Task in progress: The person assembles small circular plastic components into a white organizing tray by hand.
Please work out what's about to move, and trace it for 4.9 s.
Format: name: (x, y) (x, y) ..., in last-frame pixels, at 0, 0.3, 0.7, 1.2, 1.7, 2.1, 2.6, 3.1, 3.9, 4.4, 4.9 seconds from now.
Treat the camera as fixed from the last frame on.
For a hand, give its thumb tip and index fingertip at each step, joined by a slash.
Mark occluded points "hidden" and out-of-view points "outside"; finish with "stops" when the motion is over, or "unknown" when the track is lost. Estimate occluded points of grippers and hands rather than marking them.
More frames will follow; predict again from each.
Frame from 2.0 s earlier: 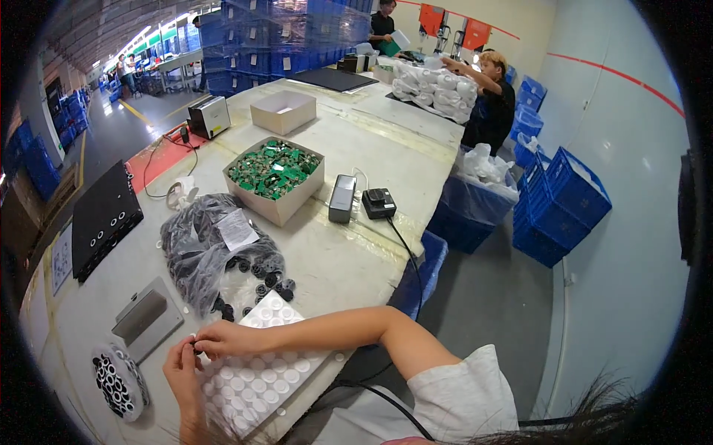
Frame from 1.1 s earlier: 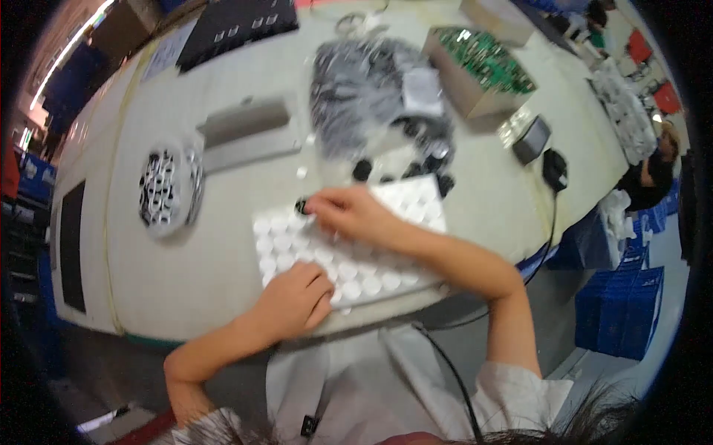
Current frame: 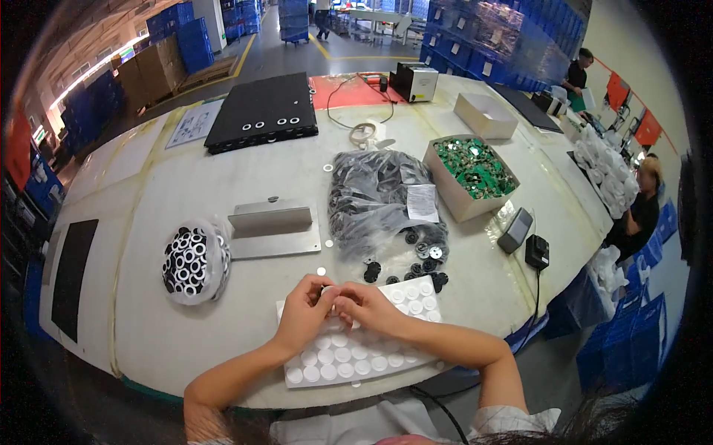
black round plastic cap: (329, 293) (338, 286) (341, 301) (201, 217) hidden hidden hidden hidden hidden hidden hidden
black round plastic cap: hidden hidden hidden hidden hidden hidden (333, 269) (305, 307) (305, 310) hidden hidden
black round plastic cap: hidden hidden hidden hidden hidden hidden hidden hidden hidden (331, 287) (349, 301)
left hand: (334, 289)/(337, 288) (334, 289)/(341, 273) (332, 301)/(340, 289) (190, 217)/(189, 201) (199, 214)/(197, 208) (324, 345)/(332, 339) (325, 344)/(326, 339) (299, 304)/(307, 299) (297, 307)/(303, 301) (183, 236)/(186, 231) (314, 363)/(326, 351)
right hand: (336, 296)/(331, 306) (339, 295)/(334, 298) (346, 293)/(342, 303) (383, 263)/(391, 257) (368, 246)/(371, 236) (387, 226)/(390, 233) (337, 266)/(335, 290) (303, 313)/(308, 324) (311, 304)/(307, 312) (327, 291)/(318, 278) (337, 287)/(324, 277)

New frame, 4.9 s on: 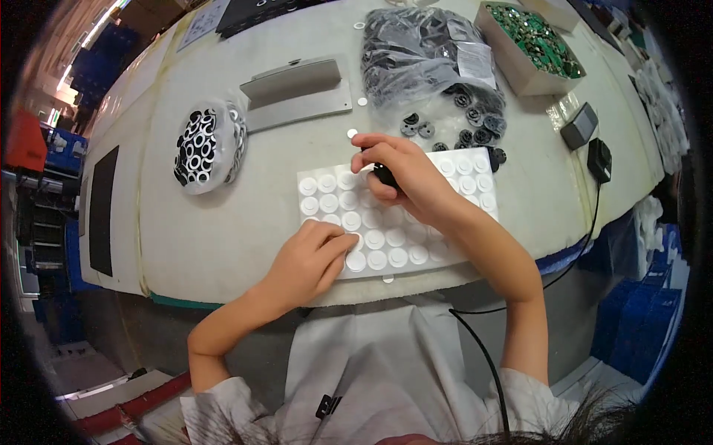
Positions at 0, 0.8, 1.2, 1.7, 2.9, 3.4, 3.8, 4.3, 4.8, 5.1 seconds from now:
black round plastic cap: (383, 174) (356, 160) (363, 165) (351, 156) hidden hidden hidden hidden hidden hidden
black round plastic cap: hidden hidden hidden hidden hidden (377, 150) (363, 157) (347, 173) (332, 188) (339, 177)
black round plastic cap: hidden hidden hidden hidden hidden hidden (381, 179) (369, 200) stops
white adhesive ring: hidden (338, 177) (344, 167) (351, 156) hidden hidden hidden hidden hidden hidden
white adhesive ring: hidden hidden hidden hidden hidden hidden hidden (298, 197) (330, 186) (333, 177)
left hand: (339, 254)/(353, 239) (325, 174)/(326, 168) (358, 172)/(359, 154) (348, 157)/(349, 149) (192, 121)/(196, 125) (262, 193)/(269, 180) (326, 246)/(338, 229) (288, 193)/(291, 189) (326, 180)/(327, 178) (326, 174)/(332, 170)
right hand: (367, 154)/(353, 144) (362, 141)/(341, 165) (371, 143)/(354, 196) (355, 171)/(357, 171) (378, 165)/(370, 142) (379, 144)/(369, 133) (365, 146)/(350, 154) (354, 166)/(342, 155) (344, 189)/(335, 166) (338, 190)/(336, 182)

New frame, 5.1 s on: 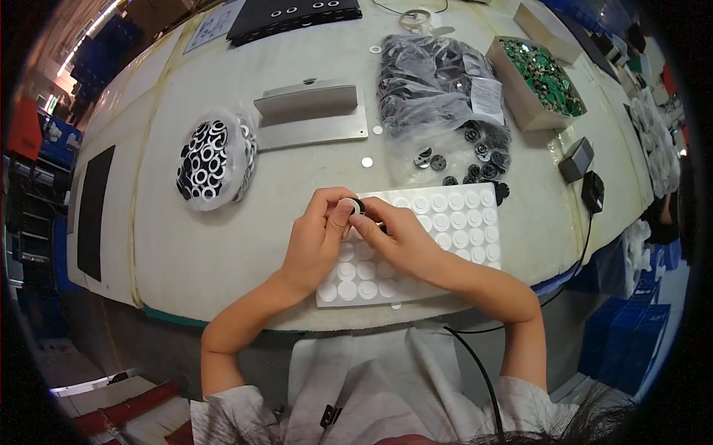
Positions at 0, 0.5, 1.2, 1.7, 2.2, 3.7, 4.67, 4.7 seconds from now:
black round plastic cap: (355, 207) (358, 225) (187, 148) hidden hidden hidden hidden hidden
black round plastic cap: (382, 228) (388, 221) (396, 211) (385, 215) (377, 225) (267, 179) hidden hidden
white adhesive ring: (350, 207) (358, 228) hidden hidden hidden hidden hidden hidden
left hand: (344, 204)/(348, 199) (347, 224)/(358, 205) (193, 151)/(190, 140) (336, 290)/(349, 278) (337, 253)/(338, 241) (254, 174)/(260, 165) (324, 269)/(327, 256) (325, 269)/(326, 257)
right hand: (355, 221)/(350, 211) (365, 215)/(358, 226) (388, 193)/(374, 186) (378, 192)/(365, 193) (390, 173)/(355, 193) (393, 182)/(386, 182) (454, 115)/(448, 130) (461, 113)/(454, 130)

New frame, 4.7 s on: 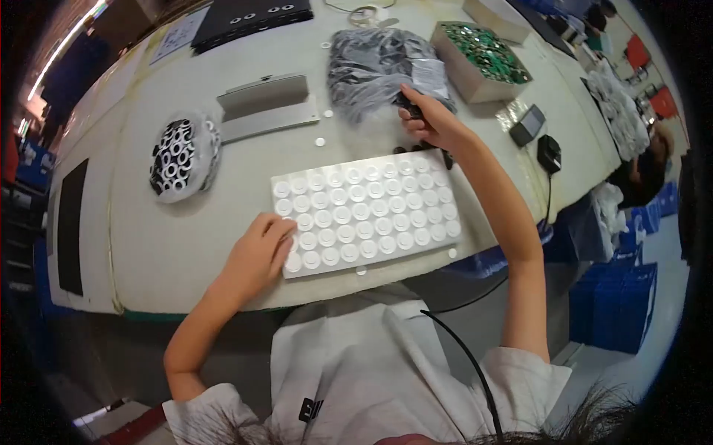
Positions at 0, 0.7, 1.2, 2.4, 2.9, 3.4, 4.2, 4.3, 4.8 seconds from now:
black round plastic cap: (405, 102) (302, 165) (303, 163) hidden hidden hidden hidden hidden hidden
black round plastic cap: hidden hidden hidden (332, 176) (306, 175) (295, 205) (299, 194) (300, 196) (301, 202)
white adhesive ring: hidden hidden hidden hidden hidden (288, 211) (299, 195) (299, 198) (301, 203)
left hand: (290, 242)/(290, 229) (295, 157)/(303, 157) (296, 167)/(302, 157) (251, 206)/(257, 196) (286, 268)/(297, 253) (278, 204)/(280, 199) (295, 205)/(300, 178) (297, 209)/(300, 181) (296, 214)/(301, 188)
right hand: (406, 88)/(401, 105) (298, 152)/(305, 183) (304, 173)/(301, 186) (323, 163)/(312, 159) (305, 173)/(304, 198) (299, 219)/(303, 233) (307, 204)/(310, 206) stops

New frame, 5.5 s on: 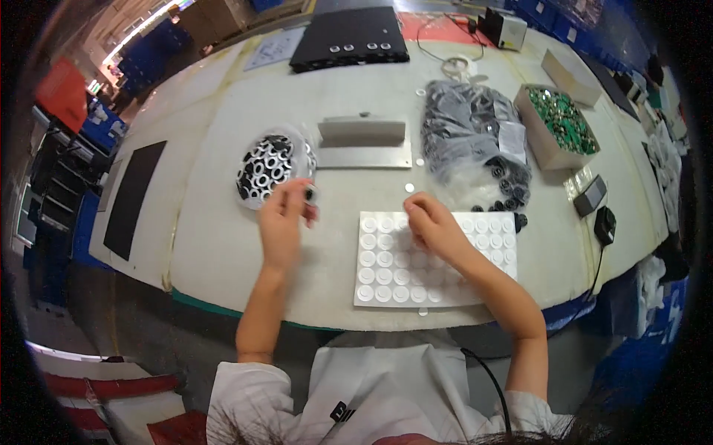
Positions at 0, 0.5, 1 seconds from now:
left hand: (297, 186)/(309, 182) (376, 267)/(384, 250) (464, 303)/(474, 283)
right hand: (408, 205)/(403, 217) (548, 235)/(537, 239) (563, 267)/(554, 265)

